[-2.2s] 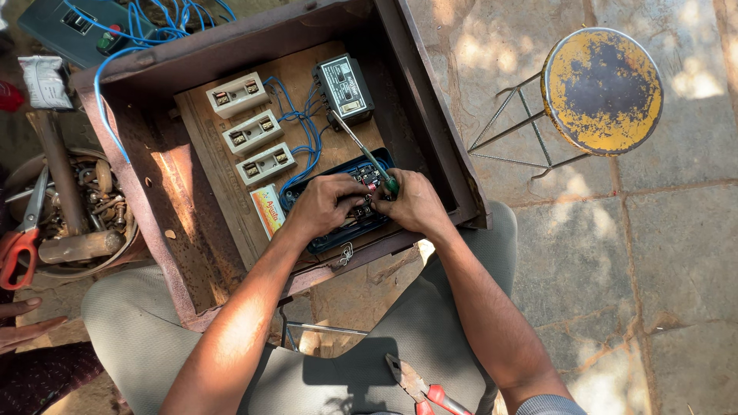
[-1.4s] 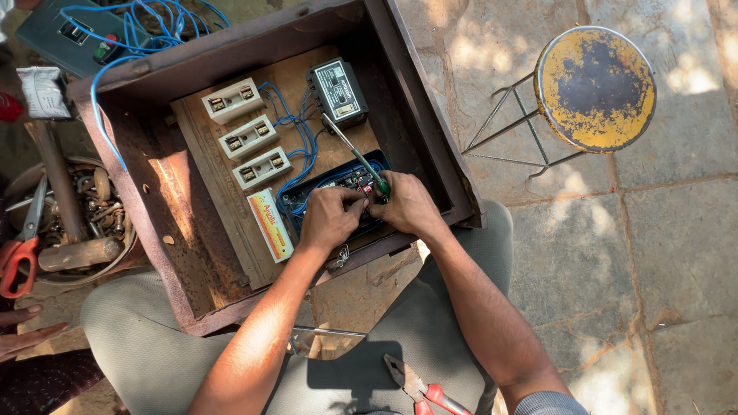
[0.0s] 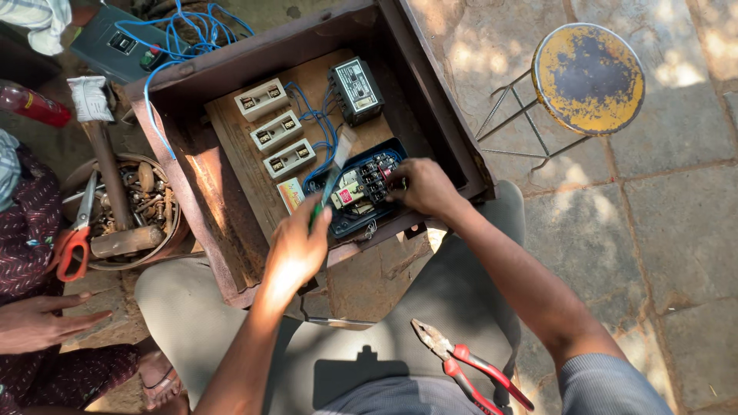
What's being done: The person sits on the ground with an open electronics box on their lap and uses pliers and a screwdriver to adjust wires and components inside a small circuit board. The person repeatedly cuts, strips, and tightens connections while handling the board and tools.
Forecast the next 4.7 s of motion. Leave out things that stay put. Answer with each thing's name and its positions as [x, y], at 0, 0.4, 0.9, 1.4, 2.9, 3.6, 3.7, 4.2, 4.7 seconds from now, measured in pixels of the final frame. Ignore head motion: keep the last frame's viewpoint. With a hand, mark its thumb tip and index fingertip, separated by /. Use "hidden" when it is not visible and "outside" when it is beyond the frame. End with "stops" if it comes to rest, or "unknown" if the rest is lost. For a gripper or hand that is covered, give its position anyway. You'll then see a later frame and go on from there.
green-handled screwdriver: [331, 181] [346, 218] [346, 218] [345, 213] [345, 210] [345, 213] [343, 214] [342, 213] [347, 209]
left hand: [328, 208]/[327, 195] [341, 229]/[340, 218] [339, 227]/[334, 222] [341, 222]/[329, 217] [340, 220]/[335, 206] [346, 221]/[335, 212] [345, 223]/[329, 219] [336, 225]/[328, 219] [337, 229]/[328, 223]
right hand: [387, 196]/[389, 182] [396, 196]/[390, 187] [393, 200]/[394, 196] [394, 196]/[390, 190] [394, 196]/[393, 191] [389, 196]/[388, 189] stops

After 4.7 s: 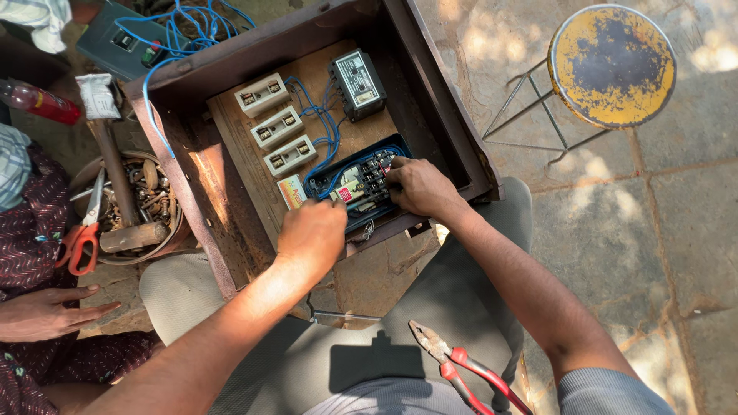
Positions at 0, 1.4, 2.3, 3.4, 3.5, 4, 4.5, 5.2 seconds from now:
green-handled screwdriver: [348, 206] [320, 198] [301, 214] [309, 219] [310, 220] [370, 197] [490, 228] [488, 230]
left hand: [337, 227]/[329, 221] [317, 213]/[314, 202] [297, 237]/[288, 223] [304, 239]/[297, 225] [306, 238]/[299, 224] [332, 232]/[332, 211] [341, 235]/[330, 228] [350, 255]/[351, 225]
right hand: [392, 192]/[388, 183] [408, 179]/[411, 170] [408, 200]/[406, 190] [418, 195]/[440, 194] [418, 196]/[438, 194] [374, 181]/[363, 192] [492, 201]/[480, 215] [486, 211]/[474, 223]

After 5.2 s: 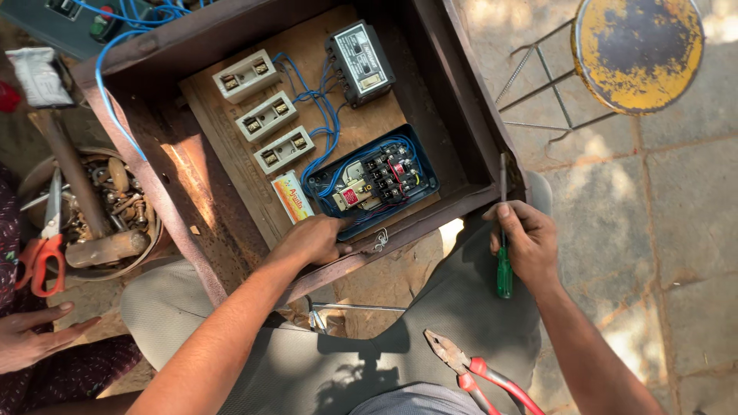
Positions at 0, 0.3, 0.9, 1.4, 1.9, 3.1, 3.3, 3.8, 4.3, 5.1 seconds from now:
green-handled screwdriver: [504, 228] [522, 235] [521, 229] [514, 224] [512, 226] [517, 212] [492, 230] [197, 268] [139, 189] [123, 207]
red-handled pliers: [474, 373] [474, 373] [474, 373] [474, 373] [474, 373] [474, 373] [474, 373] [464, 340] [482, 323] [447, 326]
left hand: [352, 252]/[351, 218] [348, 246]/[350, 212] [383, 211]/[374, 218] [380, 205]/[388, 197] [363, 207]/[353, 210] [328, 278]/[309, 256] [348, 299]/[339, 282] [212, 273]/[208, 261] [159, 209]/[133, 197] [252, 291]/[264, 280]
right hand: [504, 209]/[489, 220] [523, 219]/[507, 223] [536, 206]/[511, 211] [527, 203]/[504, 209] [525, 201]/[501, 207] [523, 197]/[507, 188] [492, 225]/[474, 212] [433, 320]/[452, 296] [476, 321]/[493, 321] [445, 351]/[457, 348]

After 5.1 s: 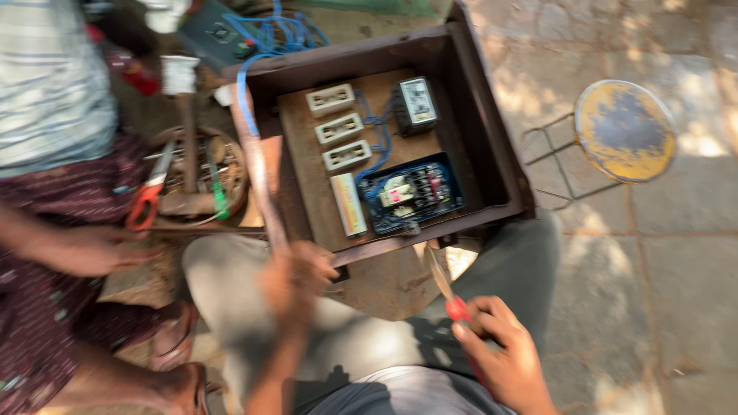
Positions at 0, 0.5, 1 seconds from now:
red-handled pliers: [461, 315] [220, 235] [212, 173]
left hand: [310, 251]/[317, 249] [246, 239]/[207, 219] [232, 224]/[209, 205]
right hand: [458, 337]/[468, 338] [462, 298]/[468, 282] [442, 324]/[455, 300]

